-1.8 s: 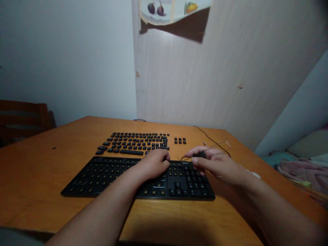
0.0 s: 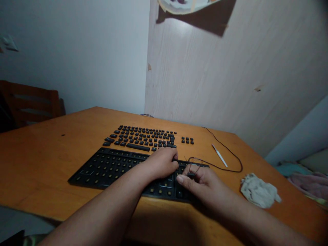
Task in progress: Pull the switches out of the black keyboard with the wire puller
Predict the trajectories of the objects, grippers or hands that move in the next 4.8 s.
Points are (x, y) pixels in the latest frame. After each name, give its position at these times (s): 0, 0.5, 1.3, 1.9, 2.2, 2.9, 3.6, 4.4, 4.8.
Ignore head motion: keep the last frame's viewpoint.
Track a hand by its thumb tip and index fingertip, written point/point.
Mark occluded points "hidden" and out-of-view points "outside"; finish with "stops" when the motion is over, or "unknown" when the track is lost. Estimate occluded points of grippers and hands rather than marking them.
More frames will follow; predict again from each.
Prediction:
wire keycap puller with black handle: (191, 175) (204, 164) (204, 161) (194, 164) (198, 148) (198, 143) (203, 174) (188, 184) (191, 184)
small black keycap: hidden hidden (187, 162) (185, 159) (190, 149) (185, 147) stops
left hand: (175, 163)/(177, 162) (179, 167)/(177, 162) (184, 166)/(186, 161) (183, 159)/(182, 149) (176, 145)/(173, 140) (173, 143)/(172, 138) (176, 151)/(176, 149) (175, 154)/(177, 153) (176, 155)/(178, 153)
right hand: (181, 178)/(182, 184) (192, 166)/(194, 173) (195, 158)/(191, 163) (188, 164)/(186, 161) (192, 151)/(191, 150) (190, 144)/(189, 144) (187, 180)/(192, 183) (177, 188)/(179, 194) (179, 186)/(184, 193)

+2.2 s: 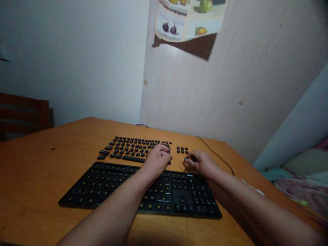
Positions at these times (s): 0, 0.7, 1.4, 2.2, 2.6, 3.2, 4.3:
wire keycap puller with black handle: (193, 159) (193, 154) (200, 186) (186, 196) (189, 196) (208, 184) (191, 173)
small black keycap: (178, 208) (178, 208) (178, 208) hidden hidden hidden (179, 167)
left hand: (173, 156)/(170, 151) (170, 154)/(169, 150) (173, 163)/(173, 160) (172, 166)/(174, 164) (173, 167)/(175, 165) (179, 170)/(182, 168) (178, 171)/(179, 166)
right hand: (188, 162)/(187, 161) (186, 154)/(184, 155) (185, 192)/(190, 195) (176, 202)/(177, 208) (177, 200)/(182, 207) (193, 181)/(196, 189) (183, 172)/(180, 166)

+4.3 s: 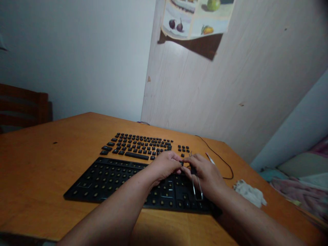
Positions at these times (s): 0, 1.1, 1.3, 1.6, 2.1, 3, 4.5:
wire keycap puller with black handle: (193, 170) (186, 160) (187, 160) (191, 165) (206, 179) (203, 195) (198, 178)
small black keycap: (182, 164) (179, 156) stops
small black keycap: (186, 197) (186, 197) (186, 197) (186, 197) (186, 197) hidden (185, 168)
left hand: (181, 168)/(182, 163) (172, 152)/(172, 148) (172, 152)/(172, 149) (173, 153)/(173, 150) (176, 157)/(175, 155) (179, 164)/(180, 163) (184, 171)/(185, 161)
right hand: (185, 170)/(183, 164) (181, 158)/(181, 157) (181, 157)/(182, 155) (190, 150)/(187, 152) (196, 186)/(194, 189) (188, 194)/(197, 206) (190, 175)/(186, 169)

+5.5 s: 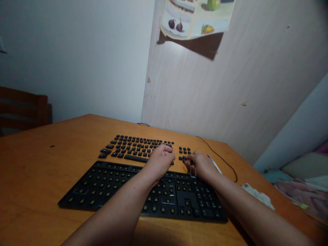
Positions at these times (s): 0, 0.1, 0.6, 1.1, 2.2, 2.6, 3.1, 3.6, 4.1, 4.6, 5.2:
wire keycap puller with black handle: (192, 163) (192, 163) (193, 163) (193, 164) (212, 182) (206, 198) (207, 201) (214, 202) (222, 180) (206, 174) (199, 178)
small black keycap: (196, 213) (196, 213) (196, 213) (196, 213) (196, 213) hidden hidden hidden hidden (190, 171) (187, 170)
left hand: (175, 157)/(174, 151) (175, 158)/(174, 151) (176, 158)/(174, 152) (175, 159)/(175, 153) (178, 164)/(178, 161) (177, 166)/(178, 163) (178, 168)/(180, 166) (179, 172)/(181, 169) (189, 176)/(192, 172) (189, 175)/(189, 171) (186, 175)/(185, 163)
right hand: (188, 162)/(187, 162) (188, 162)/(187, 161) (188, 163)/(186, 161) (188, 162)/(187, 162) (204, 192)/(204, 200) (199, 207)/(199, 218) (194, 203)/(197, 217) (202, 200)/(206, 212) (208, 176)/(208, 185) (197, 169)/(194, 176) (191, 176)/(187, 171)

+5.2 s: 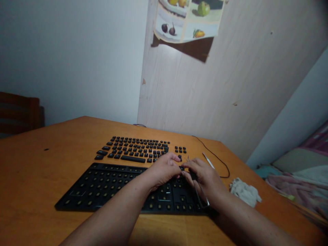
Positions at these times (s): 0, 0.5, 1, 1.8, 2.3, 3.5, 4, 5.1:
wire keycap puller with black handle: (193, 175) (193, 160) (195, 157) (213, 157) (207, 166) (202, 167) (199, 169) (196, 171)
small black keycap: (182, 168) (185, 160) stops
left hand: (181, 172)/(181, 161) (172, 157)/(170, 152) (172, 159)/(171, 153) (174, 163)/(173, 163) (176, 171)/(176, 171) (177, 175)/(178, 175) stops
right hand: (186, 173)/(182, 169) (187, 162)/(186, 160) (188, 159)/(187, 156) (205, 158)/(203, 159) (198, 170)/(197, 171) (191, 167)/(197, 171) (190, 170)/(193, 174) (191, 174)/(193, 176)

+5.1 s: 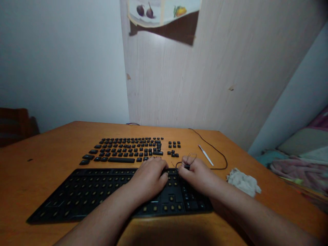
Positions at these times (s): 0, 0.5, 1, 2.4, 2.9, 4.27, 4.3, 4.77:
wire keycap puller with black handle: (187, 166) (187, 164) (190, 161) (199, 151) (199, 145) (193, 152) (192, 154) (189, 160)
small black keycap: hidden hidden hidden (188, 163) (191, 153) (174, 155) (173, 156) (169, 161)
left hand: (165, 174)/(168, 174) (166, 176)/(167, 174) (166, 175)/(168, 173) (165, 175)/(168, 173) (166, 175)/(168, 174) (172, 162)/(171, 155) (172, 162)/(172, 155) (171, 161)/(169, 154)
right hand: (181, 170)/(184, 173) (179, 168)/(183, 170) (182, 166)/(187, 168) (191, 155)/(194, 154) (194, 147)/(196, 148) (183, 150)/(181, 153) (181, 152)/(179, 155) (177, 159)/(174, 156)

